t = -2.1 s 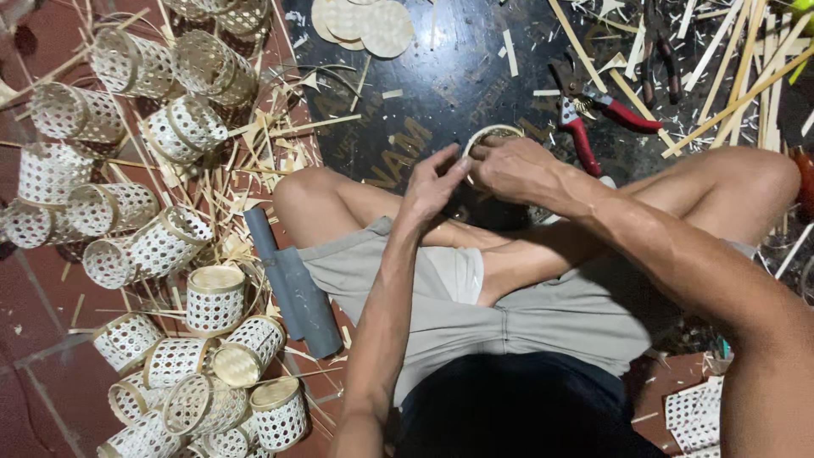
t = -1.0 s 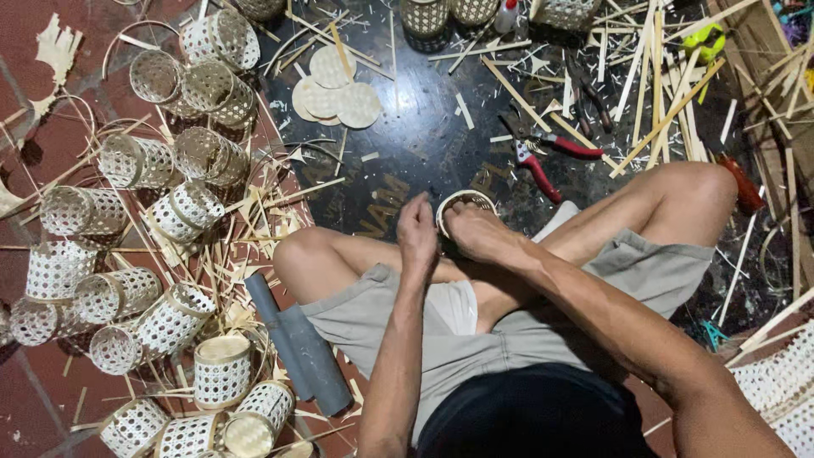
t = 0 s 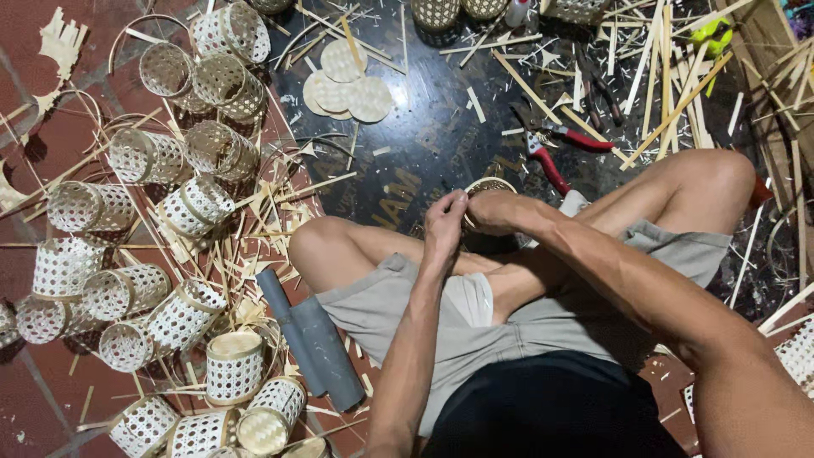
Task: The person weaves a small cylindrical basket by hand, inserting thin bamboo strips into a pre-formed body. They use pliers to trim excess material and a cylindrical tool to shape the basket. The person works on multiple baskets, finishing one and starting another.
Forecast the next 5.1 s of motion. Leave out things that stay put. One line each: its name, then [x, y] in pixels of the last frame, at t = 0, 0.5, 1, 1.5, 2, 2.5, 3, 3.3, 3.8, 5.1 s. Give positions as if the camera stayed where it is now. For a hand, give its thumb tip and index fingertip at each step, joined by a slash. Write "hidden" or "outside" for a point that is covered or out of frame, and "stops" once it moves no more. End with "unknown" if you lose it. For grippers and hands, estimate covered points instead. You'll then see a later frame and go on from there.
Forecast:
left hand: [464, 194]/[465, 190] [481, 229]/[443, 184] [486, 244]/[461, 193] [491, 243]/[467, 182] [492, 242]/[473, 182] [498, 242]/[471, 183] [488, 253]/[474, 187] [495, 251]/[478, 188] [502, 243]/[488, 180] [478, 238]/[460, 198]
right hand: [466, 225]/[474, 222] [498, 192]/[487, 171] [480, 239]/[477, 220] [493, 240]/[491, 230] [491, 237]/[482, 229] [501, 233]/[491, 225] [489, 242]/[483, 230] [483, 250]/[480, 239] [485, 236]/[481, 223] [478, 235]/[478, 233]

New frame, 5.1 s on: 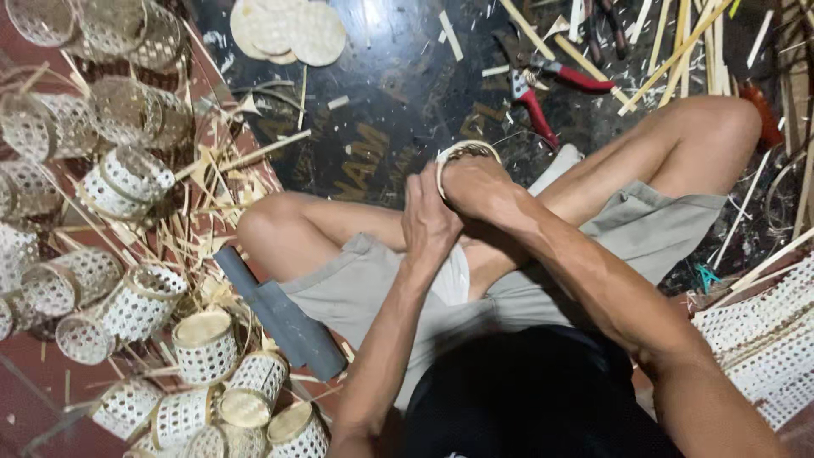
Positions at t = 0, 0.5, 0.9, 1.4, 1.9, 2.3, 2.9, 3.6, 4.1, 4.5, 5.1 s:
small woven bamboo basket: [468, 169] [475, 183] [473, 181] [471, 184] [481, 161] [483, 137] stops
wide gray plastic pipe: [307, 332] [307, 332] [307, 332] [307, 332] [307, 332] [310, 321] [314, 311] [377, 272] [385, 266] [428, 305] [374, 196]
thin bamboo strip: hidden hidden hidden hidden hidden hidden hidden [481, 193] [506, 222] [401, 228] [376, 216]
left hand: [454, 199]/[432, 155] [473, 223]/[450, 157] [477, 236]/[459, 159] [474, 231]/[461, 159] [466, 202]/[441, 148] [390, 213]/[350, 179] [305, 277]/[273, 277] [368, 272]/[358, 231] [350, 267]/[370, 226] [375, 349]/[420, 236] [391, 233]/[347, 182]
right hand: [455, 194]/[456, 191] [454, 205]/[454, 199] [453, 219]/[452, 213] [453, 209]/[445, 201] [698, 41]/[699, 24] outside [690, 81]/[683, 90] [418, 230]/[413, 231] [564, 197]/[541, 203] [365, 209]/[375, 214] [402, 213]/[391, 195]

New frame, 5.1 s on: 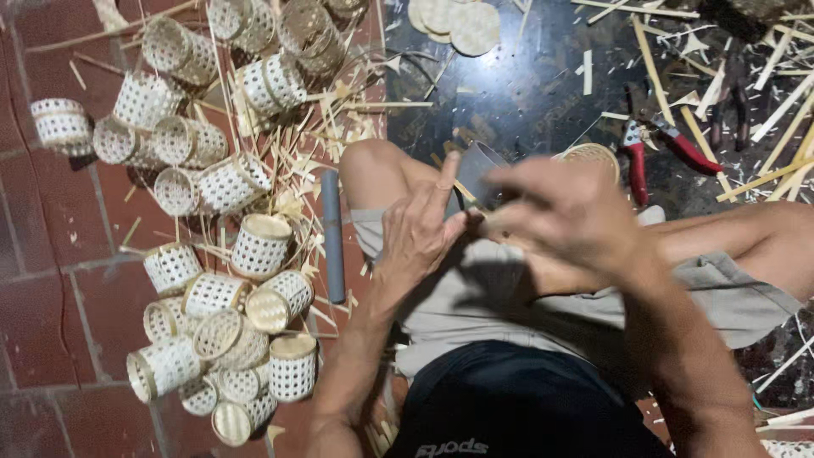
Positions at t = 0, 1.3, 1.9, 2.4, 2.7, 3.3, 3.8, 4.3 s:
wide gray plastic pipe: [473, 181] [441, 276] [344, 294] [351, 278] [356, 264] stops
thin bamboo strip: [468, 197] [438, 253] [485, 218] [471, 216] [508, 190] [456, 213] [448, 227] [439, 227]
dark-handled pliers: [730, 99] [730, 99] [730, 99] [730, 99] [734, 80] [536, 219] [526, 241] [507, 238]
left hand: [466, 223]/[452, 162] [409, 237]/[457, 240] [341, 254]/[321, 243] [458, 222]/[466, 211] [502, 195]/[513, 185] [504, 210]/[504, 198] [494, 229]/[491, 225] [482, 226]/[477, 223]
right hand: [500, 197]/[495, 179] [468, 223]/[480, 162] [457, 256]/[458, 251] [550, 188]/[563, 181] [703, 112]/[729, 102] [559, 253]/[563, 230] [541, 267]/[541, 255] [527, 270]/[530, 256]

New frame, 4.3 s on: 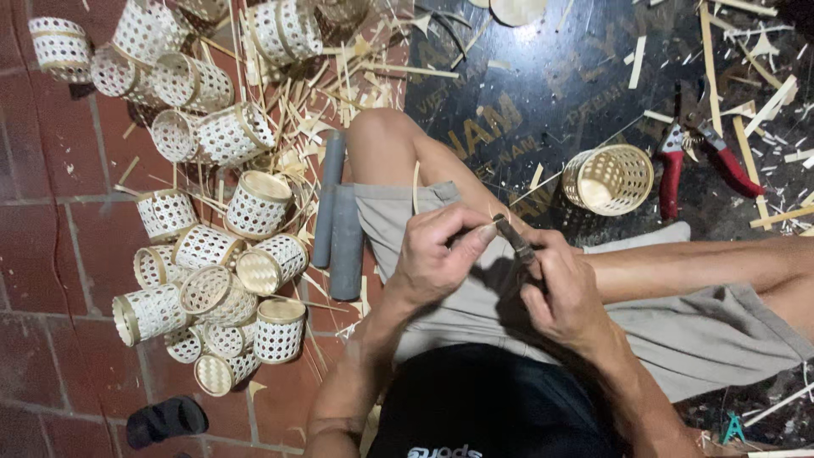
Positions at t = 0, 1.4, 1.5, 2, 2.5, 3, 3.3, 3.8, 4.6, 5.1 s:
thin bamboo strip: [445, 224] [548, 225] [515, 225] [510, 184] [541, 228] [517, 243] [525, 240] [474, 175] [672, 253] [656, 270]
dark-handled pliers: [518, 244] [620, 259] [623, 263] [590, 234] [606, 250] [579, 267] [577, 265] [740, 167] [808, 160] [808, 160]
left hand: [492, 231]/[487, 226] [426, 212]/[428, 209] [412, 200]/[431, 195] [470, 194]/[493, 165] [565, 233]/[579, 216] [553, 251]/[558, 245] [555, 246]/[554, 238] [475, 187]/[486, 174] [538, 204]/[543, 230] [572, 288]/[570, 292]
right hand: [533, 281]/[538, 267] [587, 281]/[597, 256] [593, 282]/[613, 249] [584, 268]/[595, 246] [605, 272]/[620, 266] [572, 312]/[566, 284] [567, 297]/[588, 295] [733, 184]/[733, 170] [791, 274]/[761, 259] [738, 270]/[700, 260]

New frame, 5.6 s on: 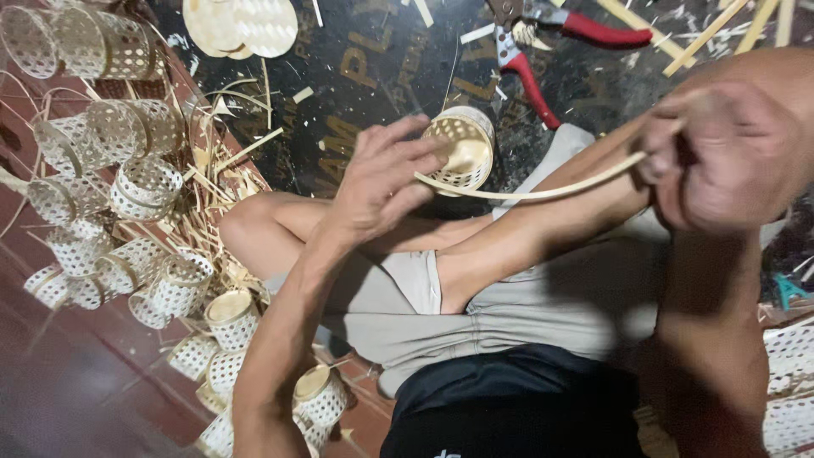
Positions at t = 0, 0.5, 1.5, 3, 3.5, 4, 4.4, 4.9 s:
small woven bamboo basket: [458, 150] [458, 150] [439, 155] [421, 138] [411, 138] [411, 146] [413, 137] [418, 151]
thin bamboo strip: [547, 193] [573, 178] [441, 141] hidden hidden hidden hidden hidden
left hand: [427, 195]/[430, 168] [434, 220]/[430, 194] [429, 208]/[427, 199] [423, 159]/[407, 165] [410, 185]/[402, 180] [401, 195]/[407, 181] [411, 178]/[420, 163] [425, 208]/[432, 176]
right hand: [708, 107]/[675, 131] [769, 129]/[729, 134] [482, 224]/[465, 203] [444, 180]/[446, 173] [437, 178]/[442, 172] [438, 186]/[441, 177] [438, 181]/[432, 169] [442, 192]/[428, 182]

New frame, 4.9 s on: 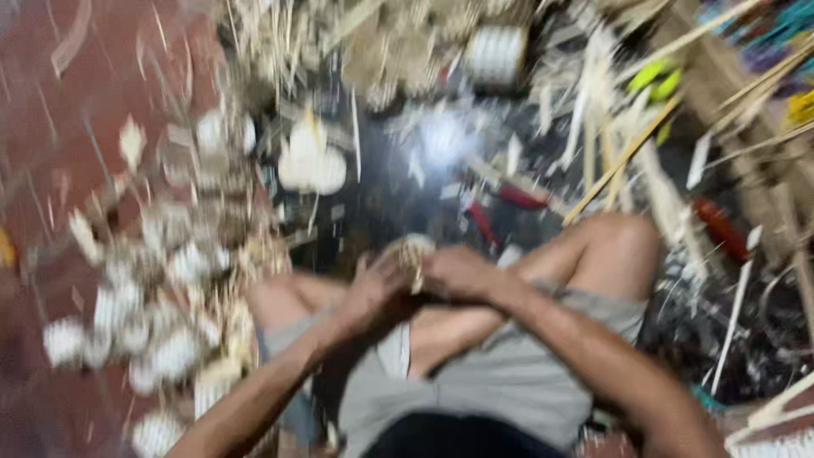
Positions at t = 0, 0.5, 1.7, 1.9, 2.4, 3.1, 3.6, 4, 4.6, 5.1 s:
small woven bamboo basket: [410, 261] [410, 270] [420, 277] [431, 275] [441, 264] [442, 262] [442, 264] [426, 270] [412, 260] [412, 260]
thin bamboo strip: hidden [414, 300] [404, 295] hidden hidden hidden hidden [414, 288] [408, 332] [423, 327]
left hand: [409, 301]/[417, 277] [410, 305]/[392, 273] [421, 315]/[400, 268] [424, 311]/[404, 264] [430, 297]/[407, 251] [427, 298]/[406, 251] [428, 298]/[406, 251] [422, 295]/[404, 250] [388, 293]/[398, 280] [387, 316]/[364, 291]
right hand: [422, 287]/[413, 280] [436, 310]/[428, 292] [423, 316]/[430, 302] [432, 306]/[439, 303] [437, 294]/[441, 288] [430, 295]/[434, 275] [438, 280]/[440, 278] [422, 289]/[420, 280] [487, 361]/[444, 341] [487, 284]/[495, 273]

